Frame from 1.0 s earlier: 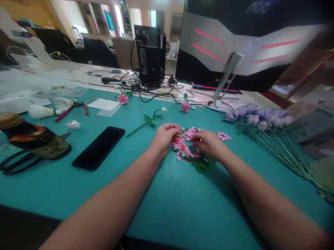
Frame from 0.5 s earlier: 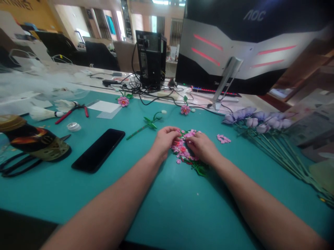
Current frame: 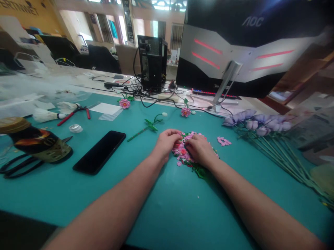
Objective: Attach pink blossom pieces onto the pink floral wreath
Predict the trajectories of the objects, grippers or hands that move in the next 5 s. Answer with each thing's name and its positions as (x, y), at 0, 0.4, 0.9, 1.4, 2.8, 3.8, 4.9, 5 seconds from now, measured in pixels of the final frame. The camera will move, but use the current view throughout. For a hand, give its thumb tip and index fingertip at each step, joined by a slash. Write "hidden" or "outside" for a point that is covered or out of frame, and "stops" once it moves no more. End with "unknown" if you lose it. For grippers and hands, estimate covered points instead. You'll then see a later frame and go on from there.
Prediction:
small pink blossom piece: (181, 134) (183, 135) (183, 135) (183, 135) (182, 139) (185, 137) (187, 140) (187, 140)
left hand: (182, 136)/(181, 134) (184, 137)/(184, 136) (185, 138)/(184, 136) (185, 138)/(184, 136) (184, 141)/(183, 138) (185, 139)/(186, 138) (186, 143)/(190, 139) (187, 143)/(190, 140)
right hand: (187, 145)/(186, 146) (191, 149)/(191, 151) stops

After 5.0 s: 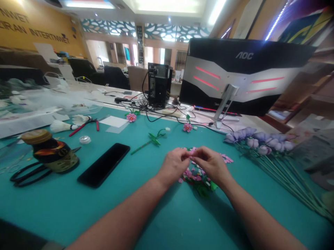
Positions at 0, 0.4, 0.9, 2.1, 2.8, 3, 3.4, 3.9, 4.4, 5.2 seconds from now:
left hand: (189, 159)/(192, 156) (190, 159)/(193, 160) (190, 160)/(193, 162) (192, 155)/(190, 155) (189, 152)/(188, 150) (189, 153)/(188, 151) (191, 154)/(189, 153) (193, 156)/(191, 155) (192, 157)/(192, 157) (195, 156)/(192, 158)
right hand: (191, 158)/(192, 157) (191, 159)/(193, 158) (192, 160)/(194, 160) (197, 153)/(194, 154) (194, 167)/(193, 169) (195, 163)/(191, 163) (193, 154)/(193, 154) (191, 156)/(193, 155) stops

